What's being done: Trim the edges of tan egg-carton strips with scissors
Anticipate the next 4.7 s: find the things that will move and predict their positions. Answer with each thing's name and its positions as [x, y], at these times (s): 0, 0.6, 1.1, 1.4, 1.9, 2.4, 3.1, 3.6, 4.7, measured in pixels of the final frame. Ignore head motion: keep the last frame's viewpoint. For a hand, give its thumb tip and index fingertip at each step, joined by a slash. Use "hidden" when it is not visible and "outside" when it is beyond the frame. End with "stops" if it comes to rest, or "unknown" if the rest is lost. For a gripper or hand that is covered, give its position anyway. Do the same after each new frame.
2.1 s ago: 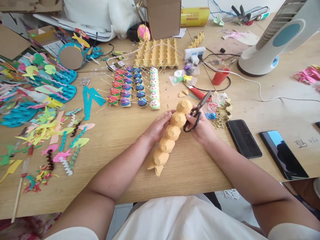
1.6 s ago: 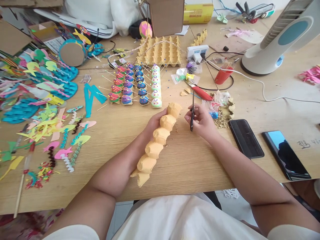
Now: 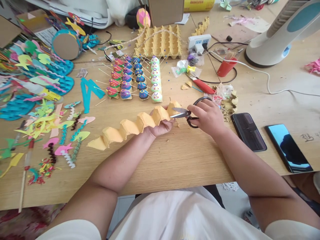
black-handled scissors: [187, 114] [190, 112] [189, 114] [189, 112] [190, 112] [194, 109] [191, 110] [180, 120] [183, 116]
right hand: [187, 115]/[185, 109] [191, 112]/[189, 109] [185, 115]/[188, 108] [186, 114]/[189, 108] [189, 112]/[191, 109] [189, 111]/[194, 107] [187, 117]/[187, 106] [181, 124]/[180, 115] [186, 119]/[182, 112]

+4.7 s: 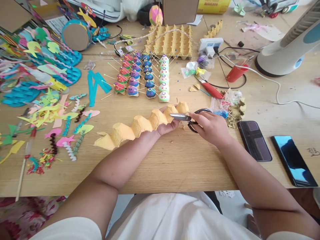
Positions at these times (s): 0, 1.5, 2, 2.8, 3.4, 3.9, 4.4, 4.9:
tan egg-carton strip: [147, 123] [192, 116] [192, 97] [181, 99] [184, 105] [184, 105] [183, 105] [190, 97]
black-handled scissors: [189, 118] [237, 96] [226, 100] [201, 113] [198, 115] [199, 114] [202, 113] [206, 111]
left hand: [172, 104]/[179, 103] [183, 112]/[191, 120] [184, 116]/[190, 104] [173, 104]/[179, 108] [174, 104]/[181, 110] [172, 103]/[179, 110] [172, 101]/[179, 108] [182, 111]/[187, 100]
right hand: [192, 122]/[188, 114] [227, 94]/[234, 96] [216, 101]/[218, 100] [195, 118]/[198, 111] [195, 118]/[195, 111] [201, 116]/[197, 111] [201, 115]/[200, 112] [195, 115]/[201, 109]

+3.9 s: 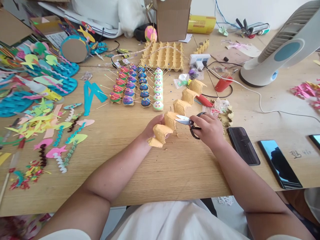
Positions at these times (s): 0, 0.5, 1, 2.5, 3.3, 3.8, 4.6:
tan egg-carton strip: [176, 113] [175, 113] [181, 107] [181, 85] [168, 76] [168, 76] [183, 87]
black-handled scissors: [190, 122] [193, 121] [196, 119] [195, 117] [189, 120] [190, 119] [196, 117]
left hand: [165, 112]/[172, 118] [165, 110]/[171, 116] [173, 119]/[178, 109] [176, 117]/[176, 107] [172, 114]/[171, 103] [172, 114]/[172, 103] [180, 120]/[177, 110]
right hand: [192, 123]/[188, 119] [192, 122]/[191, 120] [187, 123]/[192, 117] [187, 123]/[193, 114] [186, 126]/[187, 119] [189, 124]/[188, 119] [187, 120]/[191, 116]

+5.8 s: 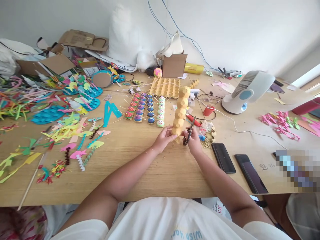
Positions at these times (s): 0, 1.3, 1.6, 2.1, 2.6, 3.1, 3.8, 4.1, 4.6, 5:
tan egg-carton strip: [181, 113] [189, 121] [182, 116] [182, 114] [181, 113] [181, 113] [180, 114] [180, 113] [182, 114] [184, 119]
black-handled scissors: [190, 131] [192, 129] [191, 128] [180, 133] [180, 133] [180, 132] [181, 132] [185, 132] [184, 131] [186, 129]
right hand: [184, 130]/[187, 128] [186, 128]/[189, 128] [184, 129]/[188, 126] [176, 137]/[180, 133] [177, 137]/[180, 133] [177, 136]/[180, 132] [180, 135]/[181, 132] [181, 133]/[183, 130] [181, 133]/[184, 129] [185, 132]/[186, 127]

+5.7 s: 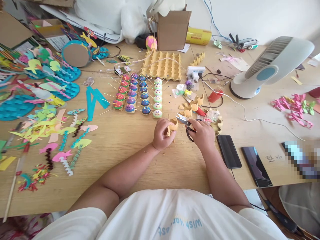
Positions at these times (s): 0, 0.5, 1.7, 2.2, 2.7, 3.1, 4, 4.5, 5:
tan egg-carton strip: [186, 114] [185, 112] [187, 115] [186, 113] [184, 108] [185, 106] stops

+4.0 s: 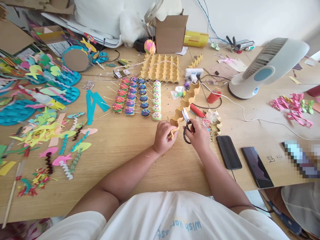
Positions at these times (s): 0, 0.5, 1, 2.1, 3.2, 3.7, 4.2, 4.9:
tan egg-carton strip: [185, 107] [184, 106] [183, 107] [183, 108] [182, 125] [178, 124] [175, 125] [175, 126]
black-handled scissors: [188, 123] [188, 122] [188, 122] [199, 121] [196, 124] [195, 122] [185, 125] [186, 126]
left hand: [176, 131]/[177, 129] [176, 131]/[177, 129] [176, 131]/[177, 129] [176, 130]/[174, 128] [178, 130]/[179, 123] [175, 125]/[175, 121] stops
right hand: [185, 127]/[187, 122] [187, 127]/[188, 121] [186, 127]/[187, 121] [191, 121]/[194, 119] [188, 126]/[188, 122] [188, 125]/[193, 117] [183, 132]/[184, 124] [182, 132]/[185, 124]

